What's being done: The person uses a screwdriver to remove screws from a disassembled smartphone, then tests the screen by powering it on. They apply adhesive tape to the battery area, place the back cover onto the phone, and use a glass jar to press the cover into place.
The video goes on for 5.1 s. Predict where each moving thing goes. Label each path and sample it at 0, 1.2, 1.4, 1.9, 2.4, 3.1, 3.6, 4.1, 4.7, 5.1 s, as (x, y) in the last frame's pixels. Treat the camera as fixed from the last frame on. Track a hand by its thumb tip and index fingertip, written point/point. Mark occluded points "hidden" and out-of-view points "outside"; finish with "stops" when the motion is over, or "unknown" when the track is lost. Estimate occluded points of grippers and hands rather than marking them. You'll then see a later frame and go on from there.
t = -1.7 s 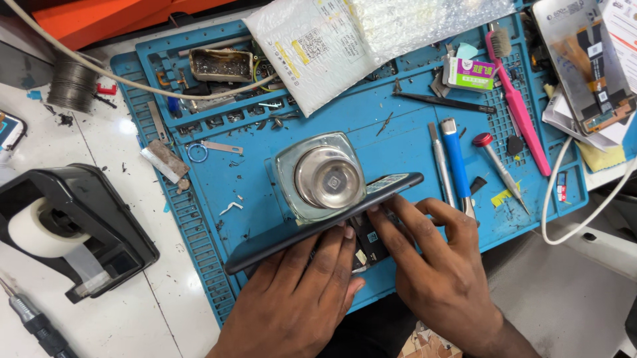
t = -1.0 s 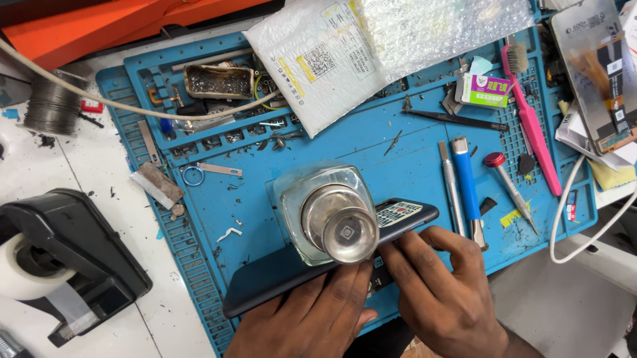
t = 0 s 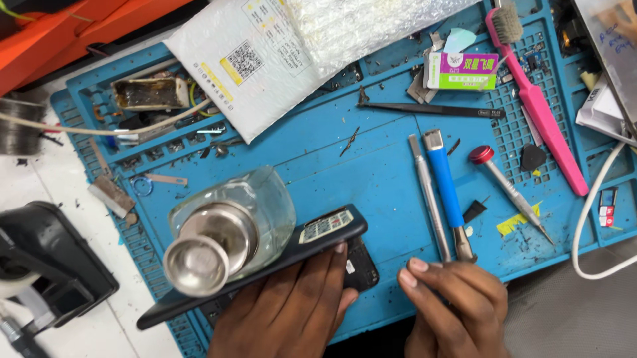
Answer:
black motherboard cover plate: (359, 266) (351, 257) (350, 258) (346, 260) (371, 255) (536, 222) (478, 215) (383, 264) (378, 285) (395, 300)
left hand: (347, 293)/(334, 248) (349, 302)/(325, 244) (351, 303)/(323, 241) (342, 322)/(298, 263) (355, 341)/(318, 270) (228, 289)/(197, 271) (231, 280)/(195, 262) (346, 352)/(321, 310) (372, 340)/(351, 282) (369, 319)/(363, 286)
right hand: (412, 274)/(405, 274) (362, 291)/(366, 239) (361, 291)/(356, 224) (364, 297)/(346, 221) (389, 289)/(375, 228) (628, 258)/(515, 196) (502, 234)/(482, 204) (425, 273)/(398, 257) (408, 275)/(384, 253) (418, 281)/(401, 264)

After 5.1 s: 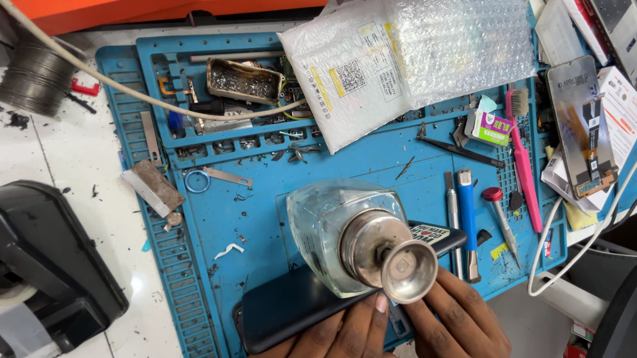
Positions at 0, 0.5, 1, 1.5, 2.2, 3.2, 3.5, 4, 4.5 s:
black motherboard cover plate: (397, 316) (399, 319) (400, 318) hidden hidden (376, 268) (373, 274) hidden hidden
left hand: (379, 335)/(376, 303) (388, 330)/(380, 298) (391, 338)/(377, 291) (387, 339)/(373, 295) (381, 338)/(365, 293) outside/(355, 279) (346, 355)/(343, 285) (363, 357)/(348, 299) outside/(353, 320)
right hand: (413, 298)/(406, 282) (419, 305)/(409, 285) (422, 320)/(410, 290) (395, 318)/(396, 289) (387, 316)/(387, 285) (371, 332)/(372, 293) (373, 328)/(373, 297) (387, 316)/(399, 297) (402, 311)/(401, 292)

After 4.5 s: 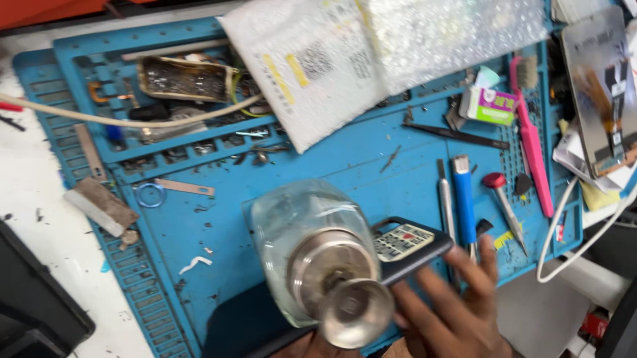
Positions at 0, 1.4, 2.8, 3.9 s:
black motherboard cover plate: hidden (354, 263) (366, 260) outside
red plastic stool: hidden hidden (264, 330) outside
left hand: outside/(348, 312) (358, 346)/(353, 290) (269, 350)/(272, 338) outside
right hand: (399, 301)/(398, 282) (391, 307)/(374, 289) (409, 301)/(374, 285) outside

